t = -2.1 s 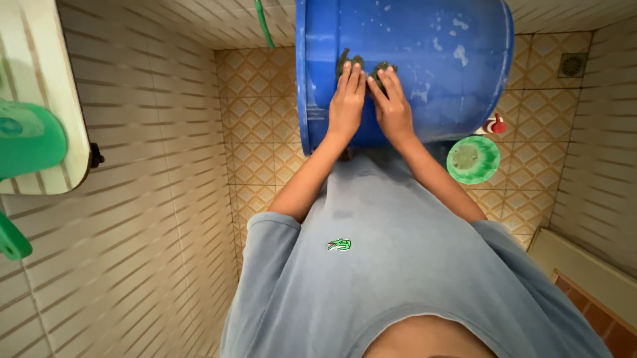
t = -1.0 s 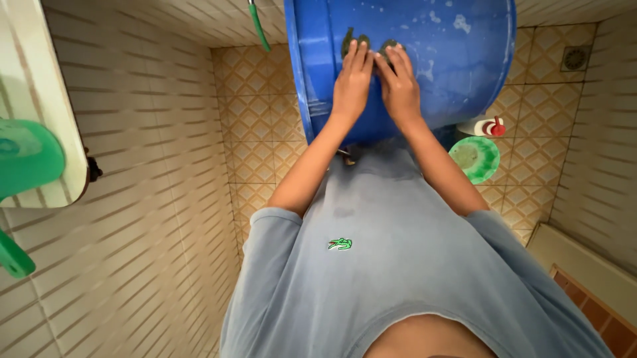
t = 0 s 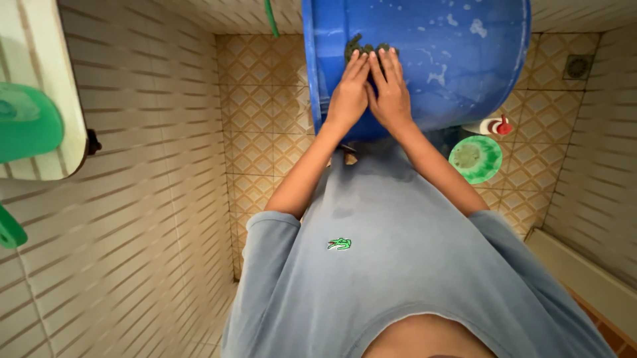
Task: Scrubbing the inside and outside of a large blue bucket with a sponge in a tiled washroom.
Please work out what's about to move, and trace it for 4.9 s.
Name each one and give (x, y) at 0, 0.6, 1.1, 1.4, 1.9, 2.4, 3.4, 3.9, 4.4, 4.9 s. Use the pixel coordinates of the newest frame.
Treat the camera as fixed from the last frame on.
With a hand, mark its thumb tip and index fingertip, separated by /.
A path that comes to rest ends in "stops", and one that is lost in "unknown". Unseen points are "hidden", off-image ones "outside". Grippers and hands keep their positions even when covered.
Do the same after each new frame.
large blue bucket: (414, 47) (420, 44) (441, 48) (442, 55) (444, 69) (433, 60) (431, 61) (428, 63) stops
dark green scouring sponge: (370, 56) (377, 61) (396, 76) (409, 78) (471, 71) (382, 79) (465, 60) (389, 69) (443, 56) (521, 49)
left hand: (361, 81)/(369, 56) (328, 69)/(308, 49) (339, 73)/(327, 48) (342, 79)/(333, 54) (351, 82)/(339, 56) (351, 79)/(339, 51) (360, 80)/(363, 52) (369, 81)/(368, 55) stops
right hand: (366, 82)/(371, 53) (365, 80)/(365, 61) (385, 93)/(385, 76) (400, 93)/(402, 77) (453, 81)/(464, 66) (375, 95)/(372, 77) (449, 67)/(455, 48) (378, 89)/(376, 68) (428, 69)/(433, 49) (509, 56)/(518, 39)

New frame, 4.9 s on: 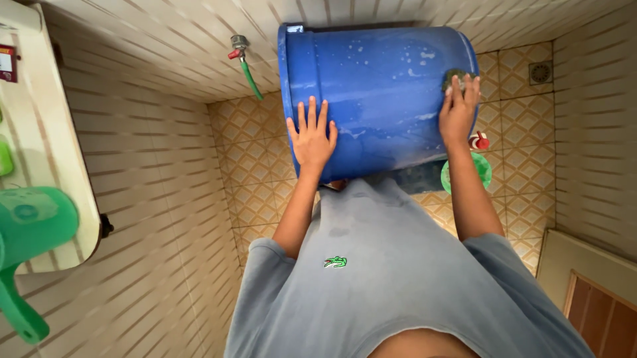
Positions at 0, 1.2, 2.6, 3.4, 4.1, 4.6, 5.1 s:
dark green scouring sponge: (458, 83) (346, 123) (360, 121) (340, 122) (367, 109) (396, 109) (412, 109)
right hand: (449, 89)/(454, 74) (343, 137)/(337, 124) (353, 135)/(348, 120) (336, 138)/(329, 124) (360, 122)/(356, 107) (387, 122)/(384, 107) (404, 122)/(403, 105)

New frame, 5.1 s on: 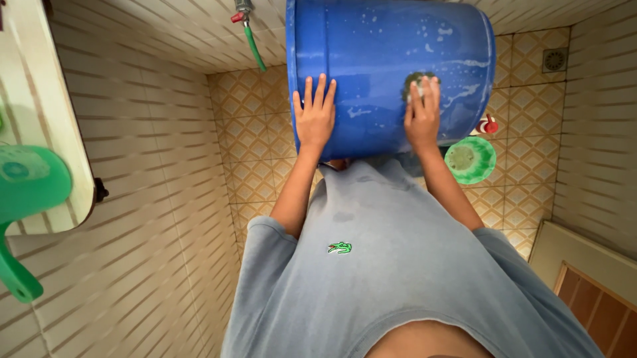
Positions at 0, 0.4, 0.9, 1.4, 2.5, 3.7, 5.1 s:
dark green scouring sponge: (421, 86) (435, 84) (417, 88) (361, 106) (379, 92) (456, 72) (347, 97)
right hand: (411, 100)/(412, 82) (425, 94)/(428, 77) (405, 103)/(407, 82) (358, 122)/(351, 105) (373, 107)/(370, 88) (446, 82)/(454, 61) (340, 115)/(335, 97)

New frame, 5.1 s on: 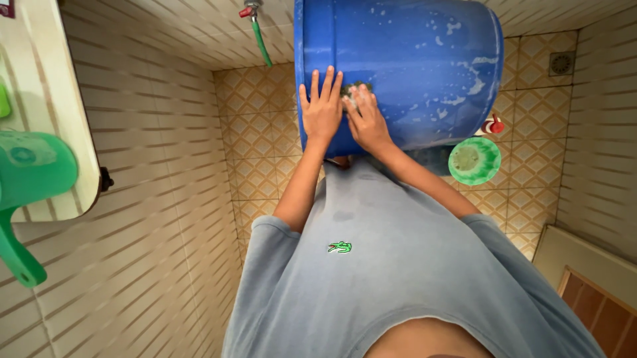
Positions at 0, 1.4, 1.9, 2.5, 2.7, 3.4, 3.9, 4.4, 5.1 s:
dark green scouring sponge: (357, 95) (450, 69) (480, 76) (434, 65) (409, 62) (353, 65) (350, 73) (345, 76) (324, 70)
left hand: (339, 95)/(340, 71) (339, 95)/(340, 72) (339, 95)/(340, 71) (339, 94)/(340, 69) (339, 94)/(340, 70) (337, 92)/(332, 66) (338, 91)/(336, 67) (312, 94)/(294, 75) (317, 101)/(301, 81)
right hand: (349, 114)/(345, 96) (443, 74)/(447, 59) (471, 82)/(480, 66) (423, 73)/(428, 56) (397, 72)/(398, 53) (344, 82)/(340, 64) (344, 92)/(338, 73) (340, 96)/(333, 79) (319, 90)/(311, 75)

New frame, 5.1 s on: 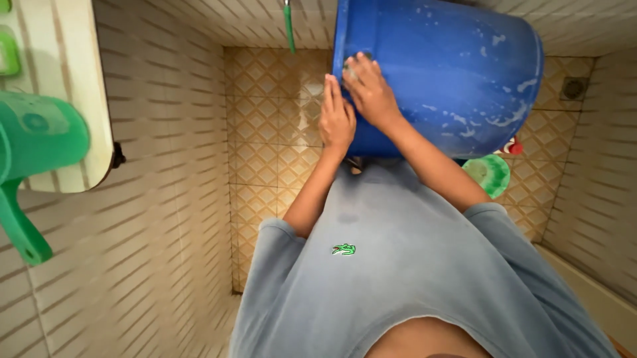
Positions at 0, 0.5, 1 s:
dark green scouring sponge: (358, 67) (368, 39) (367, 60)
right hand: (350, 86)/(344, 71) (356, 52)/(353, 40) (359, 76)/(353, 61)

